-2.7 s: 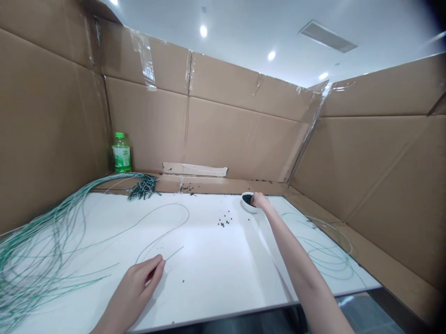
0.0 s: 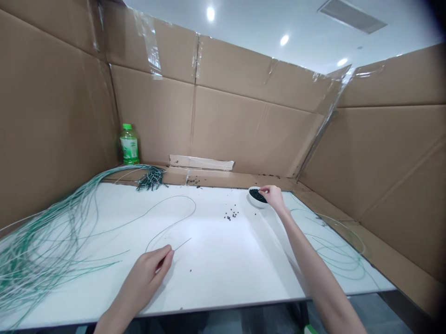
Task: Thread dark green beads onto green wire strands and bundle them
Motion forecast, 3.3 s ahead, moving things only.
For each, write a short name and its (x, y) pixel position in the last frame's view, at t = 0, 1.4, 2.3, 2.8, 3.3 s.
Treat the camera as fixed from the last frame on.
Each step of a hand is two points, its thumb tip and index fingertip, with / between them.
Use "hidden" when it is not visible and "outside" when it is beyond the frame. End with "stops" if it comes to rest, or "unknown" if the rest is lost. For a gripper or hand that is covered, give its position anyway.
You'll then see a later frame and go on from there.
thin green wire strand: (194, 202) (174, 221) (178, 222) stops
left hand: (173, 252)/(164, 270) (195, 260)/(196, 259) (208, 259)/(210, 258) (209, 257)/(209, 258) (208, 256)/(204, 259)
right hand: (258, 187)/(259, 186) (217, 249)/(218, 267) (213, 262)/(219, 284) (214, 258)/(214, 266) (212, 259)/(212, 268)

